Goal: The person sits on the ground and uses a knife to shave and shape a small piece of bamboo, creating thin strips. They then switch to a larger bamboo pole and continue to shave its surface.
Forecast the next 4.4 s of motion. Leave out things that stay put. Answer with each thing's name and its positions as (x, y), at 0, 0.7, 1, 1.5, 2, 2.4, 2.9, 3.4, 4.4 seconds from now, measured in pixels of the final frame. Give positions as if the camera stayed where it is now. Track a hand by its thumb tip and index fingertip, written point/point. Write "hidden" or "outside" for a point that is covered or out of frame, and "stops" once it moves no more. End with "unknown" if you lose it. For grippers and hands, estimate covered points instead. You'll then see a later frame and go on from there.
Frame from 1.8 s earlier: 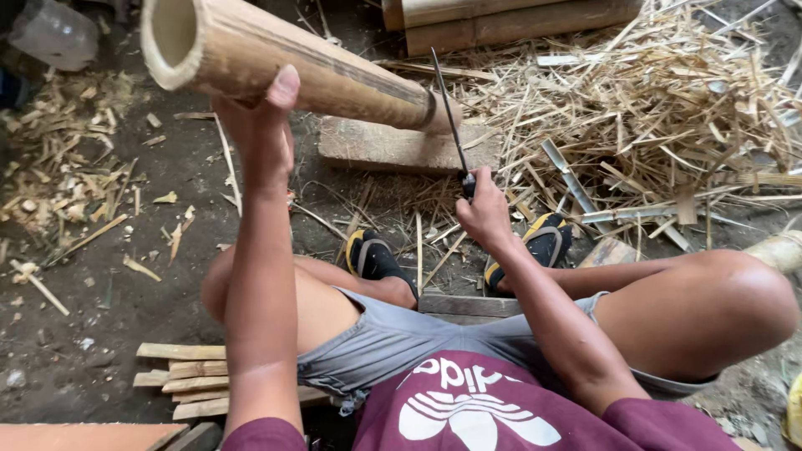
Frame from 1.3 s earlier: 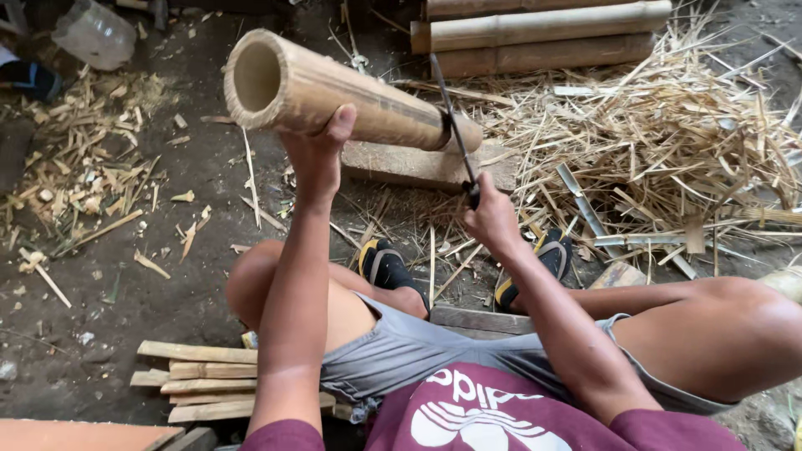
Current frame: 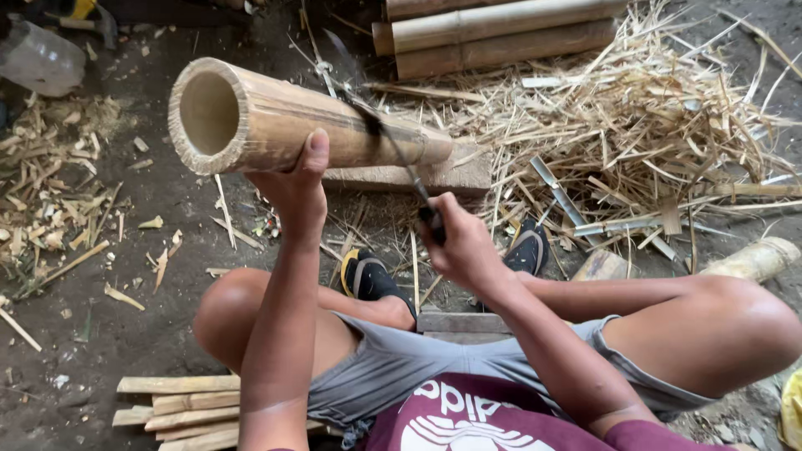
hollow bamboo pole: (311, 129) (304, 129) (301, 123) (300, 123) (295, 106) (293, 97) (280, 134) (285, 135) (292, 148)
long knife with black handle: (397, 153) (470, 173) (381, 148) (397, 159) (465, 169) (464, 175) (437, 157) (422, 163) (383, 172)
left hand: (315, 138)/(245, 117) (289, 134)/(237, 109) (305, 133)/(247, 121) (302, 134)/(241, 118) (299, 111)/(239, 87) (278, 116)/(230, 75) (290, 139)/(220, 111) (275, 130)/(221, 122) (267, 112)/(191, 125)
right hand: (429, 227)/(438, 213) (470, 218)/(478, 202) (423, 232)/(430, 217) (432, 226)/(439, 209) (468, 227)/(479, 211) (477, 228)/(473, 185) (456, 230)/(449, 184) (446, 232)/(434, 183) (420, 230)/(415, 190)

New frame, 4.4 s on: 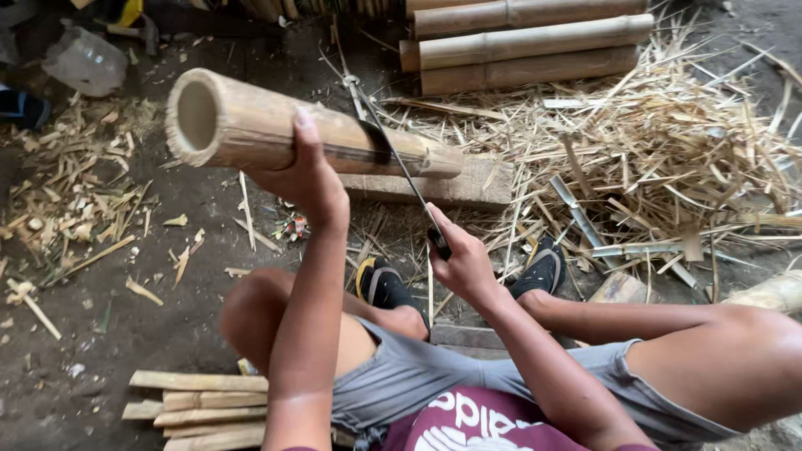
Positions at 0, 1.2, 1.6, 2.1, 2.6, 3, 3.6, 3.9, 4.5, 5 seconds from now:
hollow bamboo pole: (313, 138) (308, 137) (308, 131) (305, 127) (300, 132) (321, 131) (316, 126) (323, 132) (302, 122) (306, 118)
long knife with black handle: (401, 167) (428, 150) (449, 152) (429, 160) (414, 171) (471, 183) (476, 171) (432, 172) (438, 147) (441, 145)
left hand: (292, 100)/(214, 110) (266, 151)/(204, 109) (261, 135)/(225, 120) (265, 124)/(230, 116) (283, 117)/(217, 125) (297, 137)/(254, 95) (309, 122)/(255, 108) (311, 120)/(252, 115) (291, 103)/(202, 131) (312, 104)/(217, 129)
right hand: (434, 227)/(432, 186) (459, 231)/(450, 185) (462, 225)/(456, 186) (446, 220)/(442, 177) (429, 223)/(429, 182) (473, 225)/(474, 191) (478, 230)/(478, 190) (453, 233)/(455, 186) (446, 230)/(448, 189) (465, 219)/(461, 180)

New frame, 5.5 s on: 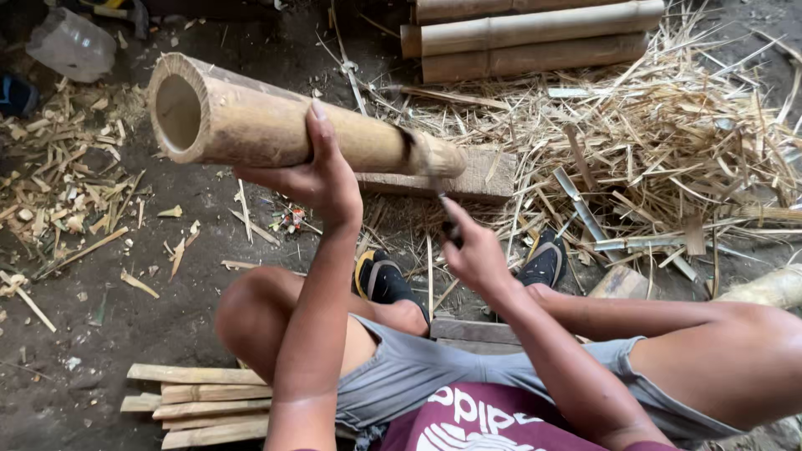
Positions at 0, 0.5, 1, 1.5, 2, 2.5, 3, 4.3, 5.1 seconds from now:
hollow bamboo pole: (306, 134) (303, 125) (312, 152) (310, 146) (303, 138) (296, 128) (299, 139) (268, 131) (265, 130)
long knife with black handle: (429, 165) (469, 178) (457, 174) (458, 170) (462, 162) (428, 150) (440, 167) (404, 149) (405, 142)
left hand: (314, 112)/(223, 141) (324, 132)/(218, 126) (300, 168)/(237, 111) (299, 156)/(232, 109) (284, 131)/(244, 121) (279, 121)/(202, 137) (272, 118)/(209, 121) (256, 151)/(180, 113) (229, 137)/(197, 133)
right hand: (451, 230)/(444, 183) (478, 227)/(480, 200) (470, 241)/(471, 198) (465, 241)/(463, 196) (464, 236)/(465, 197) (447, 235)/(442, 191) (465, 230)/(458, 191) (435, 226)/(431, 184) (423, 219)/(421, 175)

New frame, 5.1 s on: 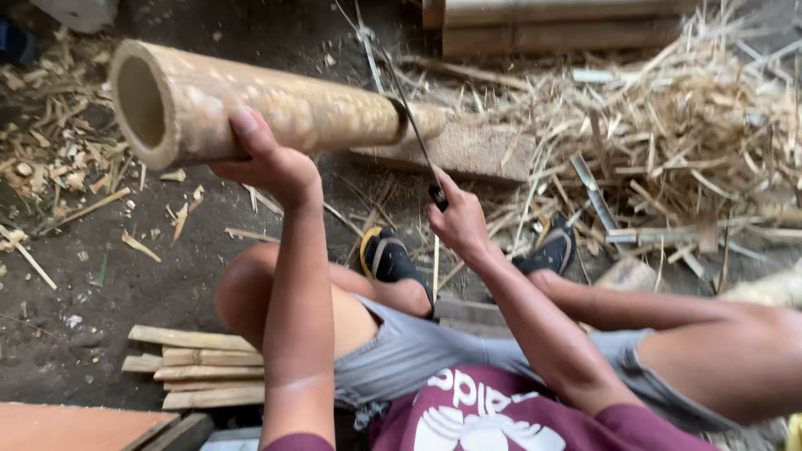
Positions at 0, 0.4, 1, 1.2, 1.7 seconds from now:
long knife with black handle: (416, 133) (458, 157) (424, 149) (381, 156) (414, 168)
left hand: (243, 116)/(209, 111) (249, 119)/(210, 112) (262, 117)/(205, 119) (271, 117)/(216, 110) (292, 122)/(236, 113)
right hand: (429, 211)/(430, 168) (457, 211)/(460, 190) (439, 219)/(439, 181) (427, 233)/(422, 194) (427, 233)/(430, 194)

